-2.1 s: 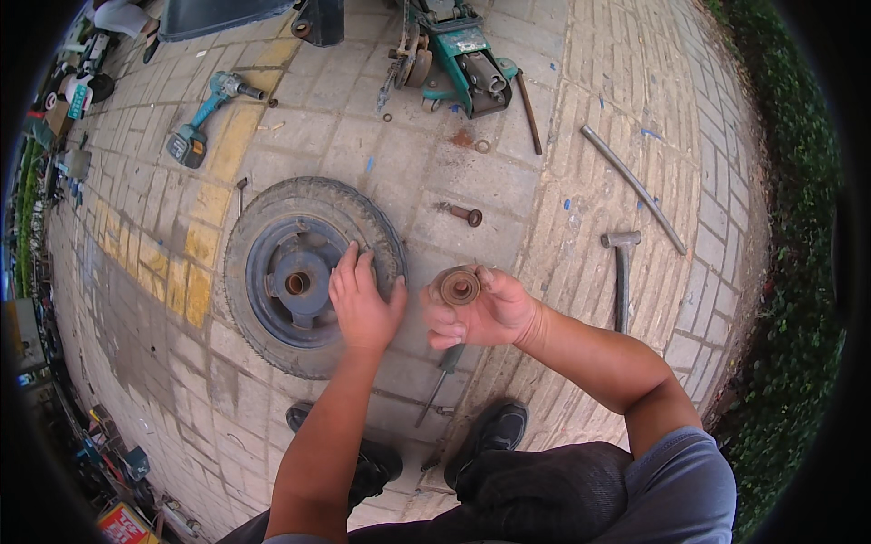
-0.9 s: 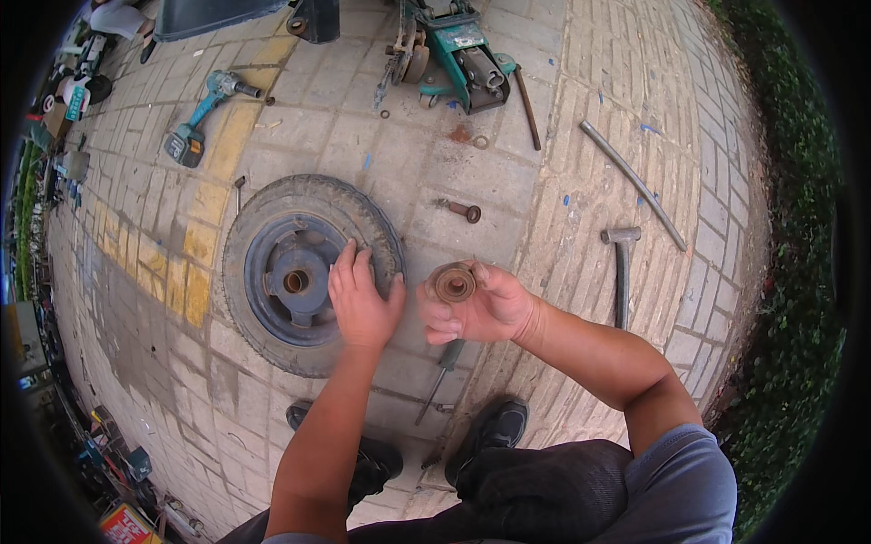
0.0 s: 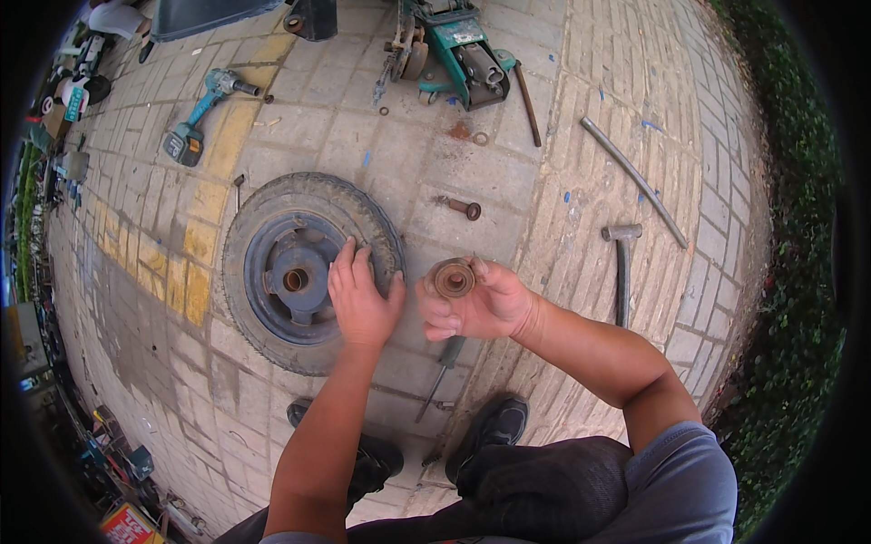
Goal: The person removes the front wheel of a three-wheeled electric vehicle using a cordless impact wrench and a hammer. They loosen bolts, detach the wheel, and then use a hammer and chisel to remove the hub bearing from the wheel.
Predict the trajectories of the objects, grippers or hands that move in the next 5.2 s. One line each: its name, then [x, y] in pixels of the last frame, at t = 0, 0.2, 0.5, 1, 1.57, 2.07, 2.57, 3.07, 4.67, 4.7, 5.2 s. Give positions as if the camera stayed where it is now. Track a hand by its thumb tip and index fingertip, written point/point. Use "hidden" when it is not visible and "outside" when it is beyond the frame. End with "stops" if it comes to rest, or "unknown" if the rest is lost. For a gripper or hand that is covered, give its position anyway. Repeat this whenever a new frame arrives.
rusty round wheel bearing: [455, 280] [453, 280] [452, 281] [453, 283] [444, 298] [445, 303] [447, 299] [442, 302] [437, 316] stops
right hand: [483, 255]/[438, 297] [482, 255]/[435, 296] [483, 253]/[434, 297] [483, 255]/[435, 300] [455, 260]/[449, 320] [444, 265]/[453, 324] [447, 260]/[454, 322] [448, 258]/[453, 322] [446, 284]/[427, 324] [447, 285]/[428, 324] [448, 284]/[421, 317]

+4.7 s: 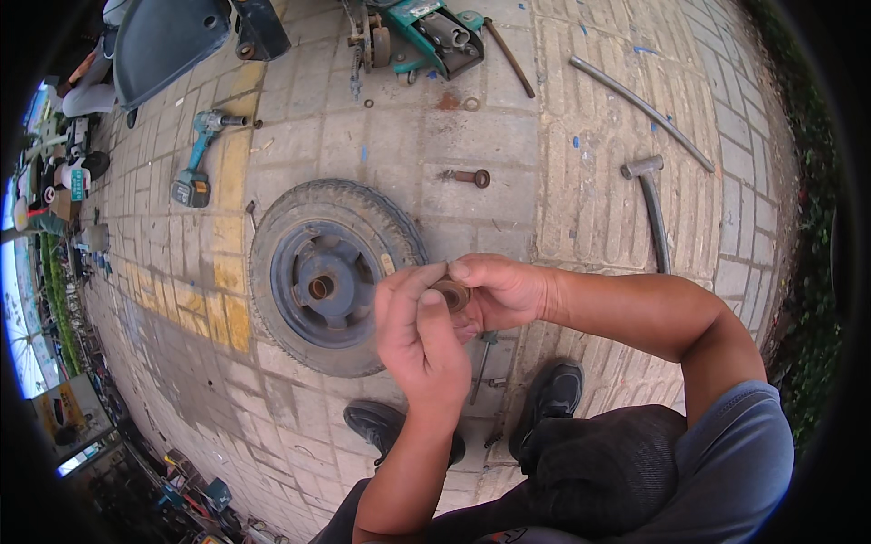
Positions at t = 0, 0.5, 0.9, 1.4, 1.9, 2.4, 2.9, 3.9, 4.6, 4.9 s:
rusty round wheel bearing: [450, 295] [449, 297] [459, 293] [468, 303] [469, 313] [471, 315] [475, 309] [426, 296] [429, 311] [442, 311]
broken bearing with metal sleeve: hidden hidden hidden hidden hidden hidden hidden [462, 297] [458, 312] [465, 323]
left hand: [429, 291]/[442, 275] [466, 296]/[447, 270] [478, 310]/[450, 265] [484, 318]/[455, 274] [489, 322]/[451, 291] [503, 321]/[451, 299] [505, 318]/[453, 298] [397, 313]/[427, 281] [385, 320]/[428, 290] [391, 313]/[435, 285]
right hand: [454, 261]/[445, 306] [456, 260]/[438, 299] [461, 246]/[437, 300] [462, 261]/[427, 305] [465, 271]/[444, 322] [458, 271]/[447, 327] [463, 266]/[438, 327] [471, 251]/[443, 316] [459, 265]/[428, 325] [472, 284]/[440, 340]

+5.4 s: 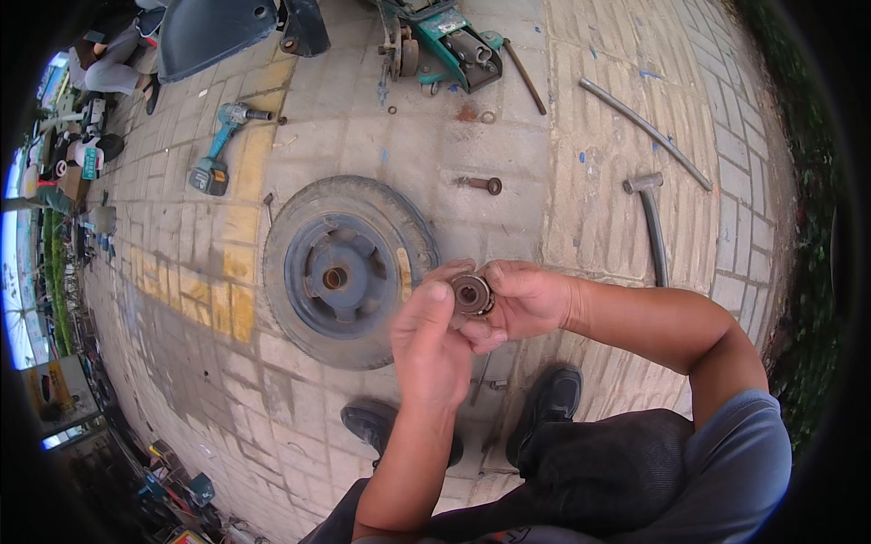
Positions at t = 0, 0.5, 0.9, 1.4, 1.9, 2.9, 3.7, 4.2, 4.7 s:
broken bearing with metal sleeve: [483, 303] [554, 269] [759, 373] [47, 192] [50, 270] [53, 291] hidden hidden [61, 347]
left hand: [434, 286]/[463, 271] [475, 239]/[489, 219] [219, 451]/[236, 437] [161, 509]/[170, 508] [81, 414]/[87, 411] [100, 433]/[106, 432] [94, 425]/[98, 424] [91, 413]/[93, 413] [83, 416]/[85, 415]
right hand: [493, 258]/[452, 311] [566, 247]/[554, 273] [754, 352]/[747, 393] [52, 154]/[51, 200] [37, 233]/[42, 238] [56, 295]/[54, 294] [62, 330]/[64, 329] [56, 340]/[58, 340] [61, 346]/[61, 348]

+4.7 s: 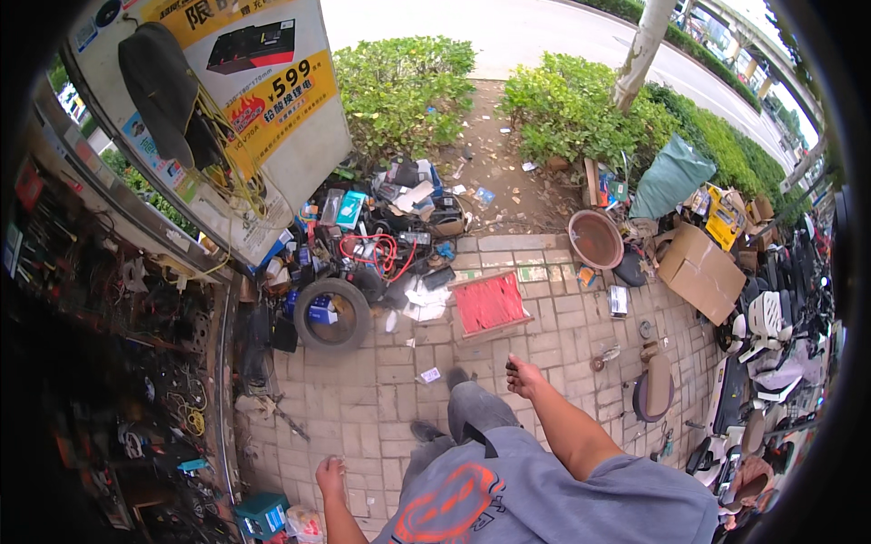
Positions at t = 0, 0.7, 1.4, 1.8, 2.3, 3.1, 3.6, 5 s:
white and blue work glove: hidden hidden [146, 388] [146, 388] [146, 388] [143, 391] [87, 410] hidden
left hand: [333, 459]/[336, 458] [356, 474]/[360, 477] [344, 496]/[352, 494] [301, 501]/[307, 499] [187, 501]/[192, 505] [115, 456]/[107, 463] [118, 456]/[110, 462] [49, 373]/[50, 373]
right hand: [508, 354]/[508, 366] [448, 224]/[449, 245] [431, 306]/[433, 307] [363, 339]/[365, 327] [199, 373]/[201, 372] [154, 391]/[156, 387] [98, 410]/[103, 406] [66, 364]/[70, 369]

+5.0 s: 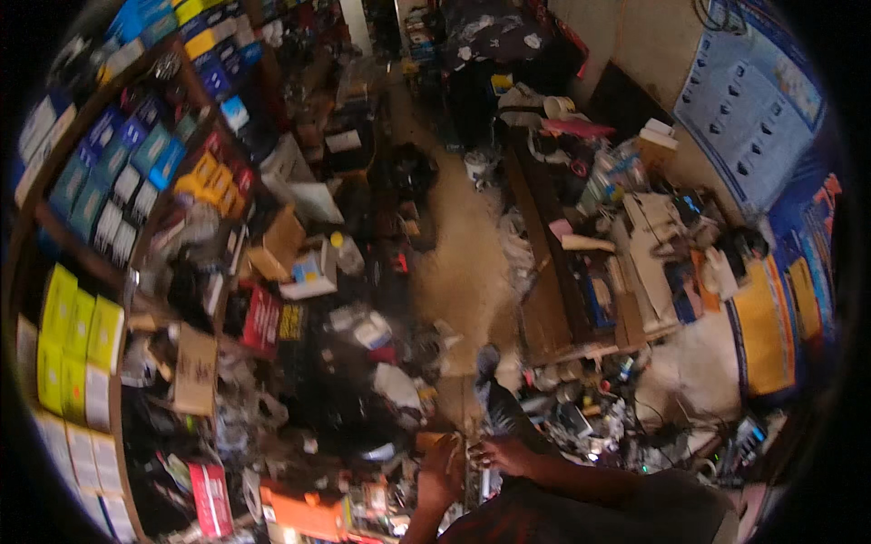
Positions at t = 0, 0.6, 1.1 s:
left hand: [460, 461]/[454, 445] [385, 302]/[381, 307] [379, 141]/[378, 145]
right hand: [488, 436]/[481, 445] [438, 144]/[432, 155] [496, 144]/[494, 145]

